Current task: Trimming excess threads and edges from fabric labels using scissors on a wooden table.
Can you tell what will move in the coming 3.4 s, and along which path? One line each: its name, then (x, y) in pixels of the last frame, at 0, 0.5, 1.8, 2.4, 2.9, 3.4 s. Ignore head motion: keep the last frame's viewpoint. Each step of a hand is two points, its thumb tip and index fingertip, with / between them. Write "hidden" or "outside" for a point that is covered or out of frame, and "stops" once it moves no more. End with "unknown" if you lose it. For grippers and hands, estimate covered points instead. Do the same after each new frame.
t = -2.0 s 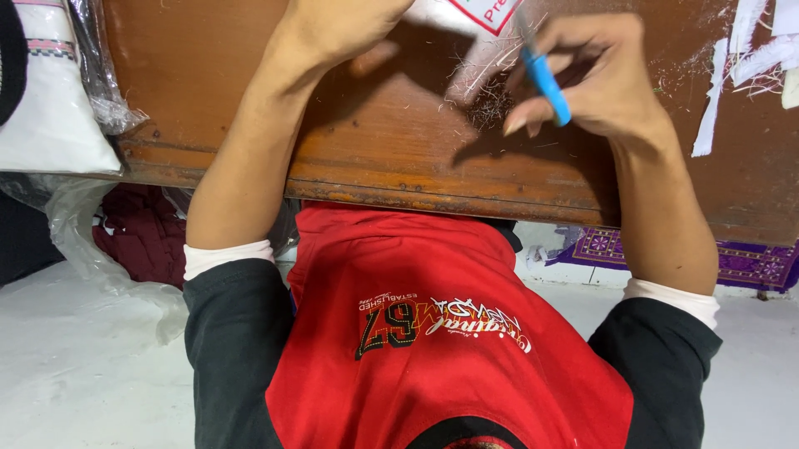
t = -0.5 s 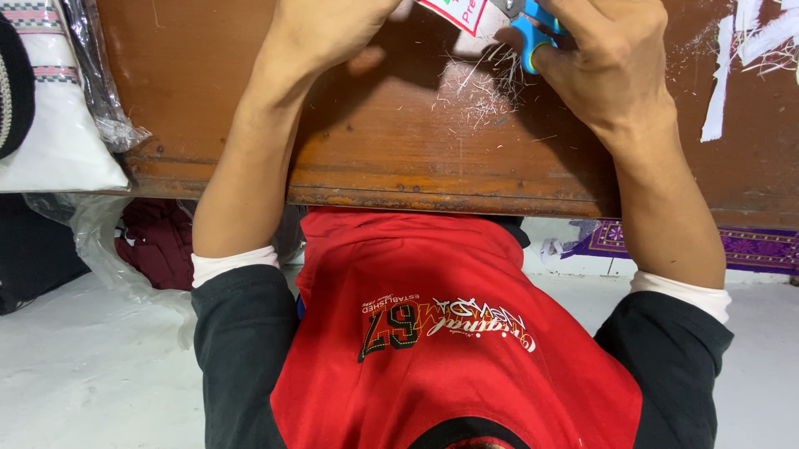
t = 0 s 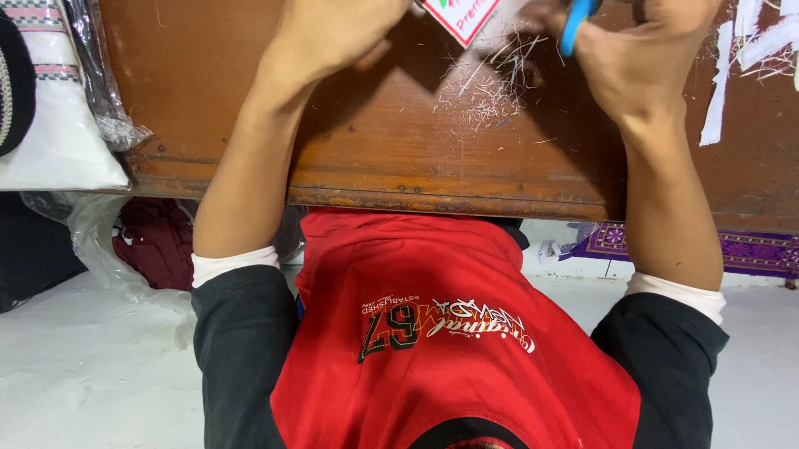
blue-handled scissors: (564, 24) (612, 25) (561, 29) (574, 16) (562, 16) (569, 19)
white fabric label with red border: (463, 16) (484, 19) (527, 8) outside outside outside
left hand: outside/(403, 33) outside/(412, 40) outside (521, 1)/outside outside outside

